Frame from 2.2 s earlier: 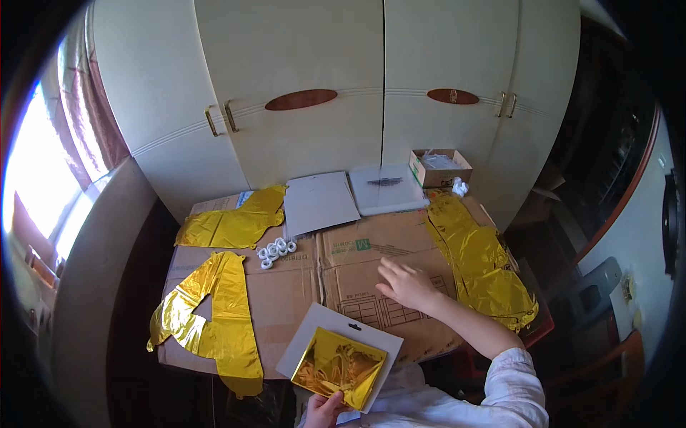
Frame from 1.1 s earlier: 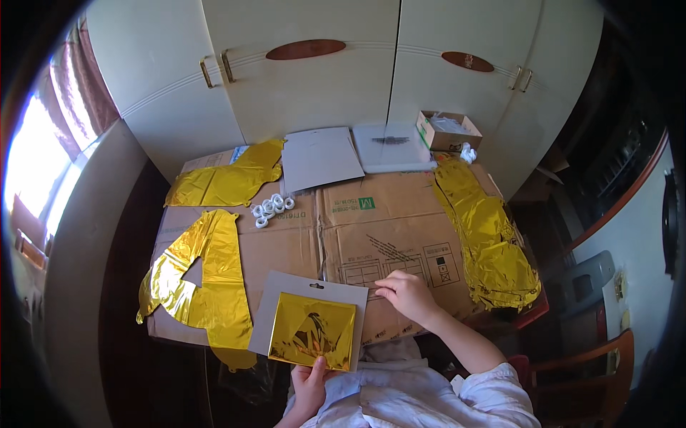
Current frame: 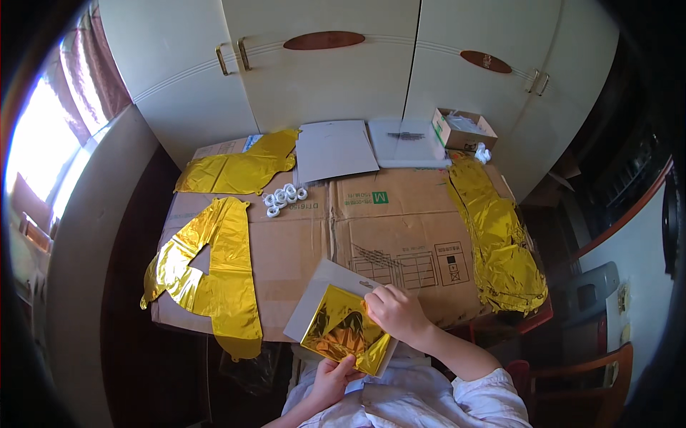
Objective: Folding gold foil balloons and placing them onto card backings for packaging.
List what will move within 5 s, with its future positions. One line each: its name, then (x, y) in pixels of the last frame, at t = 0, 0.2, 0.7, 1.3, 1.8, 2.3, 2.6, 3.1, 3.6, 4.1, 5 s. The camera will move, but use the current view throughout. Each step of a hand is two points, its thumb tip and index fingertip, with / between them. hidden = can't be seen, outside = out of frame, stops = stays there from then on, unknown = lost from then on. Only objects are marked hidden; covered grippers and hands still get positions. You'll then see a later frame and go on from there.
folded gold balloon pack with card backing: (345, 323) (343, 325) (343, 323) (346, 323) (346, 319) (347, 316) (350, 311) (355, 305) (361, 303) (358, 301) (353, 311)
left hand: (350, 356)/(357, 351) (349, 357)/(357, 352) (341, 351)/(351, 345) (328, 349)/(345, 346) (331, 348)/(345, 342) (329, 338)/(349, 342) (337, 343)/(345, 346) (350, 349)/(353, 346) (350, 347)/(358, 345) (354, 343)/(364, 342) (355, 348)/(359, 348)
right hand: (372, 305)/(375, 304) (366, 299)/(371, 299) (356, 304)/(360, 304) (355, 296)/(356, 296) (345, 293)/(350, 294) (346, 299)/(349, 298) (351, 295)/(352, 294) (371, 345)/(364, 323) (371, 347)/(369, 327) (373, 308)/(372, 285) (375, 315)/(373, 309)

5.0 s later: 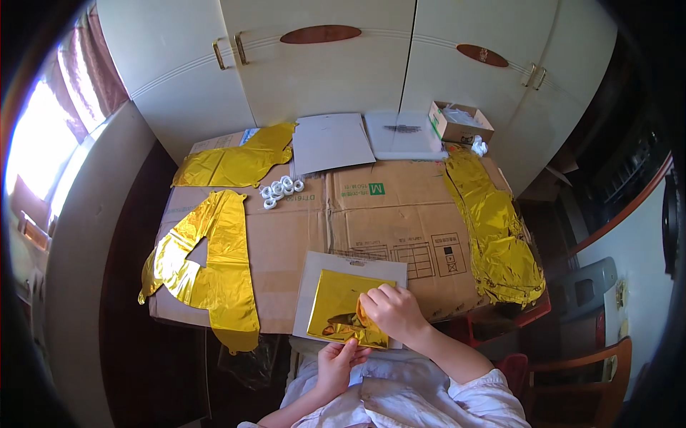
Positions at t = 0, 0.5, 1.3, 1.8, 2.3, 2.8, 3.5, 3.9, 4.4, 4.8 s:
folded gold balloon pack with card backing: (350, 303) (348, 299) (352, 292) (353, 288) (353, 284) (387, 254) (391, 261) (390, 260) (395, 271) (398, 288)
left hand: (352, 340)/(356, 341) (348, 338)/(355, 338) (342, 341)/(349, 342) (337, 339)/(345, 341) (350, 354)/(353, 353) (325, 318)/(336, 302) (334, 322)/(341, 288) (342, 331)/(350, 303) (344, 334)/(354, 317) (343, 335)/(347, 329)
right hand: (372, 306)/(370, 300) (364, 339)/(359, 328) (354, 333)/(346, 319) (356, 330)/(353, 316) (362, 323)/(357, 313) (387, 298)/(383, 287) (357, 320)/(358, 317) (362, 324)/(364, 321) (495, 291)/(491, 294) (490, 329)/(506, 300)

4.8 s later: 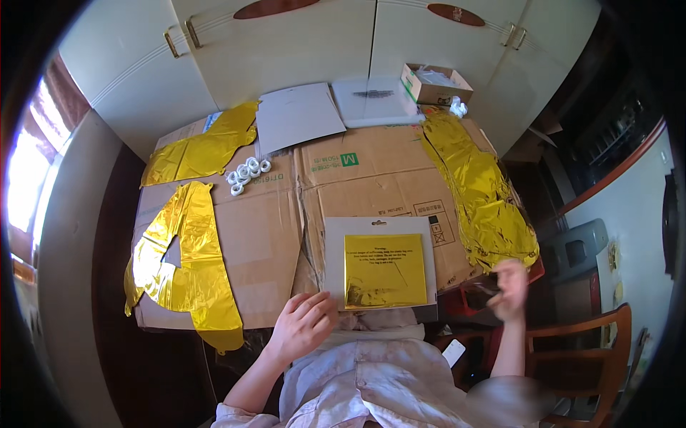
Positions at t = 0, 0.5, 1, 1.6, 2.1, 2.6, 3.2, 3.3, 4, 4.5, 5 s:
folded gold balloon pack with card backing: (382, 265) (374, 260) (372, 256) (372, 256) (372, 255) (380, 260) (384, 253) (382, 255) (386, 309) (418, 337) hidden
left hand: (330, 321)/(333, 315) (334, 313)/(333, 308) (332, 304)/(330, 303) (332, 297)/(328, 301) (323, 295)/(323, 289) (326, 297)/(326, 287) (388, 321)/(380, 286) (383, 322)/(371, 286) (336, 351)/(328, 342) (385, 347)/(398, 334) (383, 348)/(387, 338)
right hand: (485, 302)/(499, 269) (420, 310)/(430, 287) (417, 290)/(432, 288) (419, 281)/(428, 285) (426, 278)/(429, 262) (466, 272)/(465, 262) (398, 307)/(401, 284) (407, 305)/(413, 279) (442, 326)/(441, 323) (444, 342)/(445, 332) (510, 277)/(509, 275)

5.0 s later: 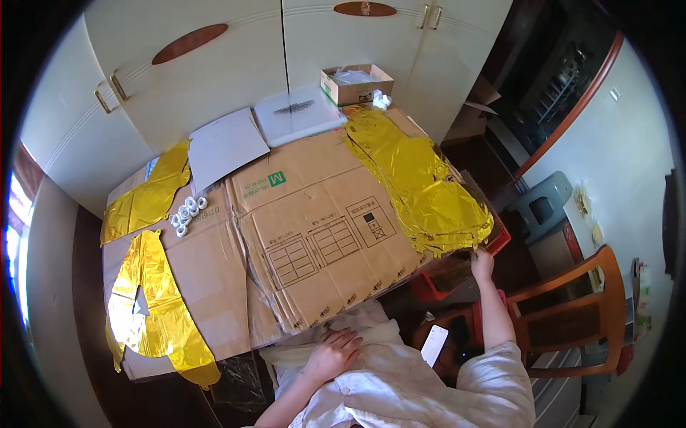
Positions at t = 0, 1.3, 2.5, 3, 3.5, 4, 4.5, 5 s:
gold foil letter A balloon: (154, 306) (154, 306) (154, 316) (148, 316) (141, 302) (76, 322) hidden (133, 320)
left hand: (357, 352)/(358, 341) (303, 351)/(304, 346) (213, 388)/(211, 386) (175, 381)/(148, 371) (109, 346)/(107, 344) unknown
right hand: (473, 251)/(472, 249) (309, 352)/(301, 341) (219, 369)/(215, 364) (189, 363)/(184, 357) (176, 318)/(165, 301) (175, 297)/(164, 277) (170, 298)/(160, 276) (196, 228)/(179, 257)

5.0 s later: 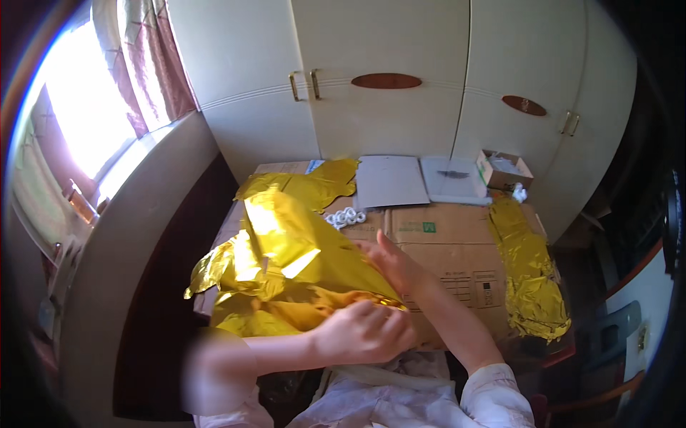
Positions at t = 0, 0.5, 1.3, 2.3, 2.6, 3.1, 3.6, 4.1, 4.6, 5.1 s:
gold foil letter A balloon: (295, 267) (411, 285) (428, 281) stops
wide lobed gold foil balloon: (527, 267) (527, 267) (527, 267) (527, 267) (527, 267) (527, 267) (531, 267) (532, 263) (559, 216) (573, 259)
left hand: (394, 329)/(392, 326) (461, 343)/(478, 321) (380, 280)/(369, 242) (398, 311)/(402, 275) (395, 310)/(399, 275) (457, 300)/(464, 275) (500, 306)/(508, 298) (521, 298)/(521, 286) (520, 278)/(521, 251) (512, 248)/(507, 231)
right hand: (377, 233)/(341, 246) (469, 278)/(469, 266) (498, 281)/(503, 266) (414, 253)/(418, 227) (502, 274)/(509, 248) (519, 298)/(520, 289) (517, 299)/(521, 292) (538, 270)/(537, 272) (585, 213)/(584, 217) (555, 297)/(558, 297)

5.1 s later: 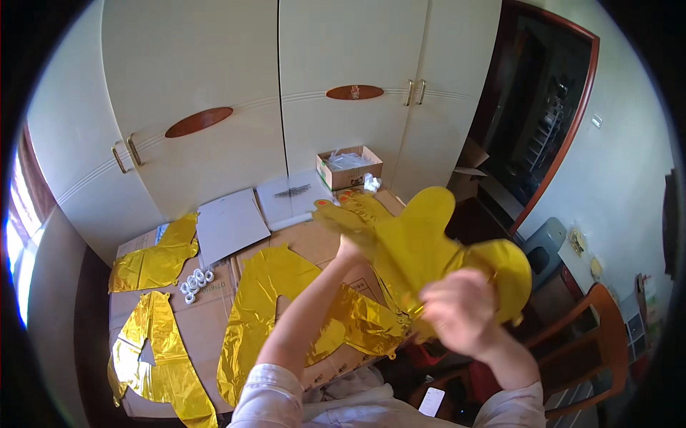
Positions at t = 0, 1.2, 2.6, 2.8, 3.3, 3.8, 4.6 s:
wide lobed gold foil balloon: (434, 257) (303, 313) (296, 320) stops
left hand: (379, 243)/(369, 227) (230, 250)/(230, 239) (284, 320)/(275, 287) (284, 322)/(276, 289) (290, 321)/(281, 288) stops
right hand: (426, 304)/(429, 305) (310, 369)/(311, 368) (336, 312)/(336, 295) (332, 310)/(331, 289) (331, 308)/(333, 284) (332, 303)/(335, 279) (333, 301)/(334, 282)

